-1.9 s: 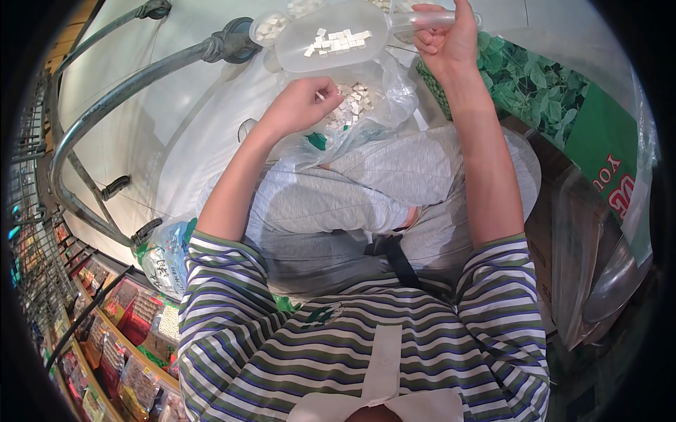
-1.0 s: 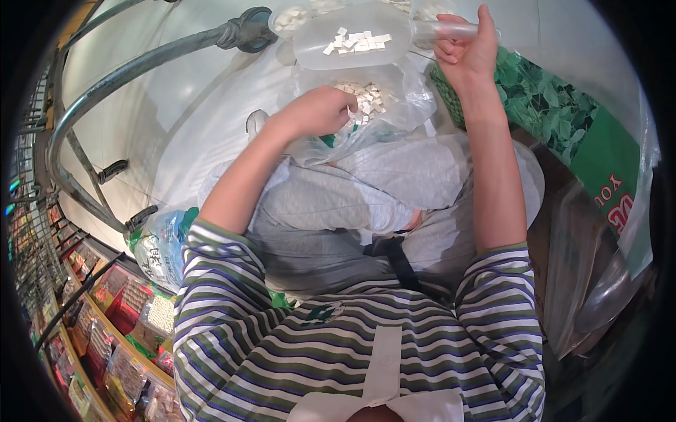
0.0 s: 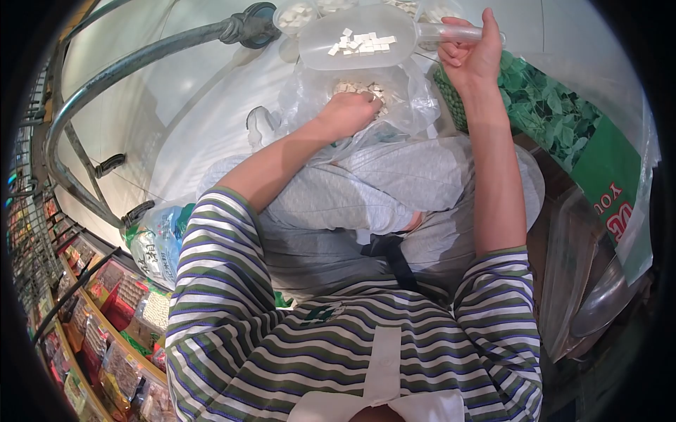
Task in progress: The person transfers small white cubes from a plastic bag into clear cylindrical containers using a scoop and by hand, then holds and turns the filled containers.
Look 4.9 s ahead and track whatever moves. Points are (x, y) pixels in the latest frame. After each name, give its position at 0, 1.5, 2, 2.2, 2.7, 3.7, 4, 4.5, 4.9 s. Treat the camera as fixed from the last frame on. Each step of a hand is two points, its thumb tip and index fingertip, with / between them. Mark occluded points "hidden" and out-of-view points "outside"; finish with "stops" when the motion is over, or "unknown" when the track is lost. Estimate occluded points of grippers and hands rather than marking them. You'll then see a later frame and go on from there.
left hand: (370, 115)/(372, 109) (355, 37)/(348, 21) (365, 101)/(370, 93) (368, 97)/(378, 86) (377, 101)/(382, 89) (364, 104)/(371, 93) (370, 95)/(372, 90) (347, 99)/(347, 92) (366, 116)/(370, 111)
right hand: (486, 15)/(443, 21) (485, 13)/(439, 22) (489, 13)/(443, 20) (489, 14)/(444, 20) (487, 14)/(444, 21) (495, 14)/(457, 25) stops

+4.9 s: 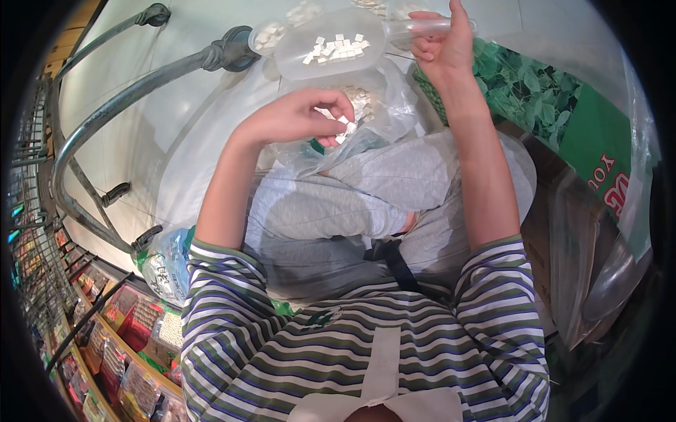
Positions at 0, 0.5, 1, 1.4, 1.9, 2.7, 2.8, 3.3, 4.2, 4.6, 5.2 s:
left hand: (341, 125)/(346, 120) (306, 47)/(304, 28) (339, 110)/(343, 99) (348, 116)/(349, 106) (344, 113)/(350, 104) (343, 116)/(345, 106) (334, 103)/(337, 91) (309, 72)/(308, 67) (334, 106)/(333, 97) stops
right hand: (459, 1)/(420, 19) (448, 3)/(406, 20) (449, 3)/(404, 18) (454, 2)/(418, 21) stops

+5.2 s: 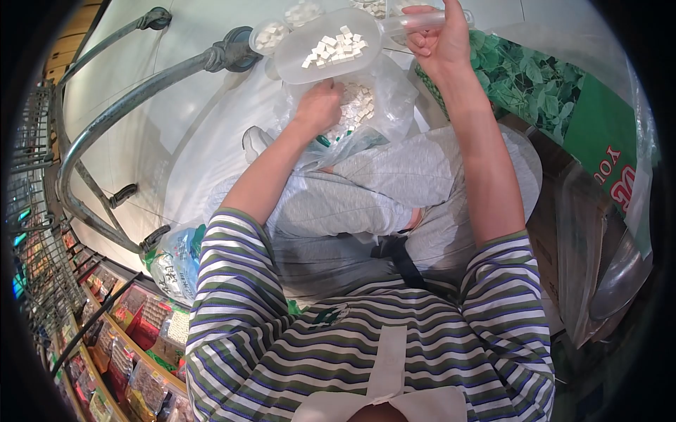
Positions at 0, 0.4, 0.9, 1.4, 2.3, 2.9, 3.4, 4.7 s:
bunch of small white cubes: (336, 49) (337, 47) (335, 47) (331, 50) (331, 47) (332, 48) (333, 48) (317, 36)
left hand: (334, 106)/(338, 93) (334, 110)/(335, 98) (343, 109)/(339, 97) (307, 70)/(305, 65) (327, 101)/(329, 92) (331, 98)/(331, 93) (334, 98)/(332, 94) (245, 43)/(242, 53)
right hand: outside/(414, 14) outside/(415, 13) outside/(414, 15) outside/(411, 15) outside/(415, 13) outside/(413, 13) outside/(415, 12) (461, 2)/(419, 10)

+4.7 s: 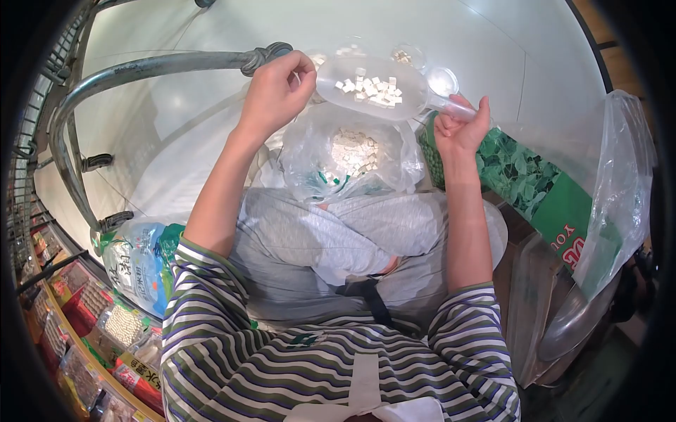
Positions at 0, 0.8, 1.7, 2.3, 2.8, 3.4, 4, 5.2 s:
translucent plastic scoop: (386, 89) (390, 86) (469, 69) (466, 57) (476, 35) (403, 143) (423, 132) (428, 136)
clear cylindrical jar of white cubes: (404, 59) (404, 59) (404, 59) (404, 59) (404, 59) (404, 59) (405, 62) (390, 70)
bunch of small white cubes: (372, 90) (383, 93) (457, 67) (400, 49) hidden hidden hidden hidden
left hand: (315, 69)/(306, 75) (297, 64)/(306, 59) (301, 70)/(310, 57) (304, 72)/(312, 58) (309, 77)/(318, 64) (372, 79)/(373, 57) (413, 76)/(406, 41) (398, 74)/(405, 47)
right hand: (486, 99)/(453, 96) (490, 98)/(457, 95) (553, 80)/(523, 77) (546, 50)/(516, 55) (560, 20)/(527, 28) (450, 101)/(428, 128) (437, 99)/(427, 134) (447, 95)/(430, 134)

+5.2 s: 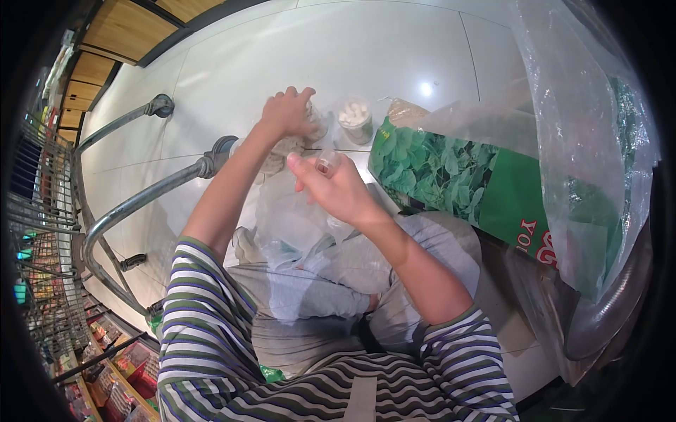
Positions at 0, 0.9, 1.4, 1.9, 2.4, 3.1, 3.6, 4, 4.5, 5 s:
translucent plastic scoop: (296, 203) (296, 203) (298, 206) (296, 202) (292, 204) (291, 206) (312, 201) hidden hidden hidden
clear cylindrical jar of white cubes: (308, 121) (314, 104) (314, 110) (313, 110) (286, 81) (213, 165) (237, 223) (242, 225) (249, 209) (225, 243)
left hand: (312, 124)/(308, 94) (323, 97)/(322, 80) (318, 97)/(322, 84) (318, 94)/(320, 81) (283, 70)/(279, 60) (175, 157)/(174, 142) (202, 227)/(193, 204) (225, 246)/(196, 208) (220, 220)/(257, 212) (203, 245)/(220, 224)
right hand: (290, 158)/(309, 193) (289, 163)/(305, 194) (282, 167)/(307, 198) (284, 170)/(308, 198) (284, 171)/(308, 199) (304, 162)/(321, 183) (326, 160)/(345, 143) (240, 259)/(217, 199) (201, 248)/(172, 192) (170, 277)/(144, 246)

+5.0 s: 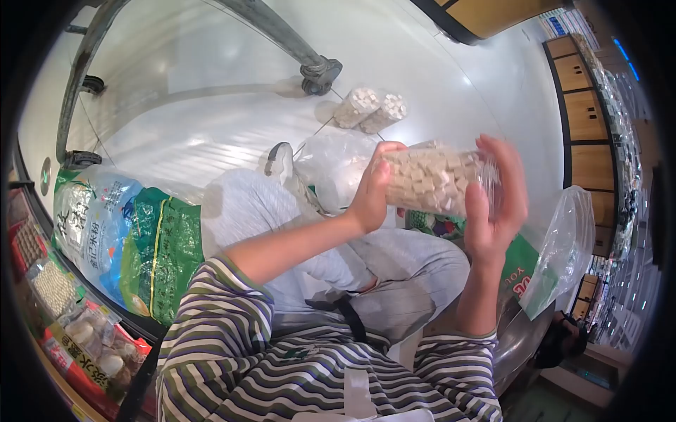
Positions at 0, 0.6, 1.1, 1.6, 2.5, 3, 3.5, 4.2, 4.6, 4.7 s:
clear cylindrical jar of white cubes: (437, 180) (429, 174) (433, 165) (454, 181) (512, 215) (489, 200) (489, 195) (482, 208) (475, 215) (464, 212)
left hand: (381, 152)/(403, 151) (382, 155)/(408, 155) (377, 151)/(412, 162) (399, 151)/(435, 185) (400, 150)/(421, 170) (404, 153)/(425, 179) stops
right hand: (469, 182)/(482, 141) (434, 178)/(462, 123) (434, 203)/(469, 108) (484, 191)/(528, 124) (545, 220)/(587, 186) (514, 203)/(567, 156) (512, 205)/(563, 141) (503, 226)/(559, 145) (503, 233)/(555, 163) (488, 229)/(538, 158)

